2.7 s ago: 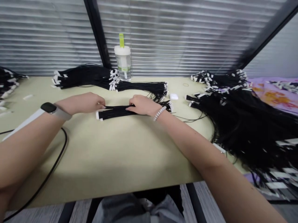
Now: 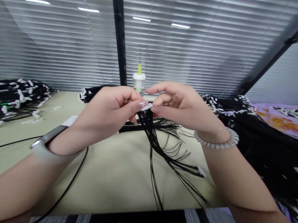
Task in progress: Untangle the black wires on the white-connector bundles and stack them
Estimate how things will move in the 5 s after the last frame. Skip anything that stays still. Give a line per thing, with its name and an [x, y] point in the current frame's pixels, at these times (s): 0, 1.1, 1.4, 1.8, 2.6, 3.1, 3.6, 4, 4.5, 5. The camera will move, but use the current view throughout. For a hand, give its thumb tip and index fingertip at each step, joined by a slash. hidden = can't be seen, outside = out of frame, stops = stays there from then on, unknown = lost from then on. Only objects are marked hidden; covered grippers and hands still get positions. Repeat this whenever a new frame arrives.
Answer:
black wire bundle with white connectors: [156, 144] [156, 138] [153, 130] [141, 110] [139, 114] [139, 116] [142, 127] [144, 125] [148, 125] [143, 119]
left hand: [143, 103]/[142, 113] [140, 98]/[138, 108] [137, 95]/[131, 104] [127, 84]/[124, 95] [117, 83]/[114, 91] [119, 86]/[118, 93] [125, 89]/[128, 92] [128, 90]/[128, 94] [129, 116]/[132, 115] unknown
right hand: [155, 111]/[146, 96] [152, 109]/[147, 102] [154, 106]/[147, 110] [155, 108]/[145, 106] [157, 123]/[159, 118] [150, 101]/[145, 102] [133, 119]/[136, 118] [141, 116]/[146, 121] [145, 116]/[149, 121] [148, 116]/[150, 119]

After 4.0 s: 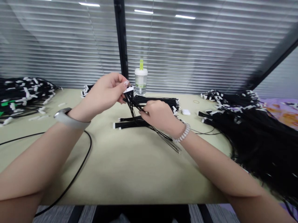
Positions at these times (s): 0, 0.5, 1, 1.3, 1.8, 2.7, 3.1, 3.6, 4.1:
black wire bundle with white connectors: [145, 121] [149, 121] [144, 115] [143, 115] [142, 115] [146, 120] [143, 120] [159, 106] [155, 106]
left hand: [128, 84]/[129, 89] [130, 112]/[133, 111] unknown
right hand: [142, 112]/[148, 117] [146, 112]/[150, 117] [149, 111]/[152, 115] [147, 112]/[151, 115] [144, 114]/[149, 115] [144, 117]/[143, 108] [143, 117]/[143, 107] [185, 82]/[159, 84] [192, 87]/[169, 83]

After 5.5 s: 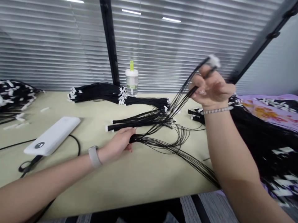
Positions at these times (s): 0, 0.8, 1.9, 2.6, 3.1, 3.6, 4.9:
black wire bundle with white connectors: [161, 133] [157, 149] [153, 146] [160, 151] [160, 151] [158, 151] [156, 157]
left hand: [137, 131]/[135, 135] [138, 132]/[137, 142] [131, 129]/[134, 136] [136, 140]/[141, 143] [136, 133]/[137, 141] [140, 136]/[140, 146] [143, 141]/[142, 153]
right hand: [207, 74]/[198, 74] [143, 139]/[142, 143] [155, 145]/[163, 149] [149, 152]/[156, 160] [162, 140]/[165, 143] [195, 105]/[190, 91] [154, 142]/[152, 144]

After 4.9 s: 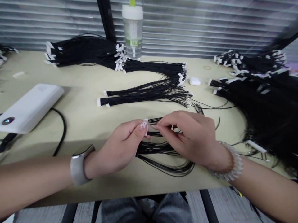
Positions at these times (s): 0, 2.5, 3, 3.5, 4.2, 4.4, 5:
black wire bundle with white connectors: [165, 149] [173, 137] [171, 138] [172, 138] [170, 144] stops
left hand: [147, 123]/[145, 139] [142, 117]/[141, 131] [142, 119]/[143, 129] [144, 119]/[142, 132] [144, 119]/[143, 132] stops
right hand: [163, 126]/[160, 129] [155, 140]/[155, 146] [158, 138]/[153, 139] [160, 138]/[167, 145] [163, 136]/[166, 142] [191, 105]/[188, 104] [178, 114]/[176, 115]

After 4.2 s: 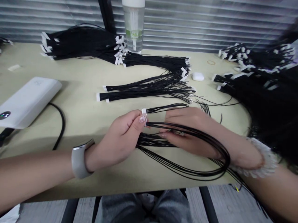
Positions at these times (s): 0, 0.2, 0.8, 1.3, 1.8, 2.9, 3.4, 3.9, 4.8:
black wire bundle with white connectors: [172, 141] [173, 142] [171, 143] [169, 143] [168, 144] [171, 134] [171, 138] [177, 137] [177, 138]
left hand: [146, 116]/[145, 128] [145, 112]/[146, 125] [145, 114]/[145, 126] [147, 117]/[140, 133] [149, 120]/[143, 134] [136, 106]/[138, 117] [138, 112]/[141, 122] [141, 121]/[142, 131] [144, 123]/[145, 130]
right hand: [166, 133]/[169, 139] [196, 101]/[193, 100] [182, 110]/[179, 112] [167, 118]/[164, 120] [166, 122]/[165, 125] unknown

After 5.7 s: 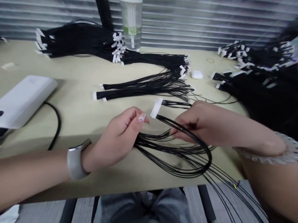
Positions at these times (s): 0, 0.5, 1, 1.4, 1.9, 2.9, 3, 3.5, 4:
black wire bundle with white connectors: [172, 147] [171, 144] [170, 142] [166, 147] [167, 148] [170, 142] [168, 142] [166, 143] [166, 143]
left hand: [142, 116]/[145, 125] [144, 112]/[140, 127] [142, 111]/[137, 127] [142, 112]/[137, 128] [145, 116]/[139, 131] [133, 106]/[135, 120] [135, 108]/[136, 122] [139, 108]/[136, 125] [139, 109]/[136, 126]
right hand: [180, 135]/[186, 140] [193, 134]/[205, 142] unknown

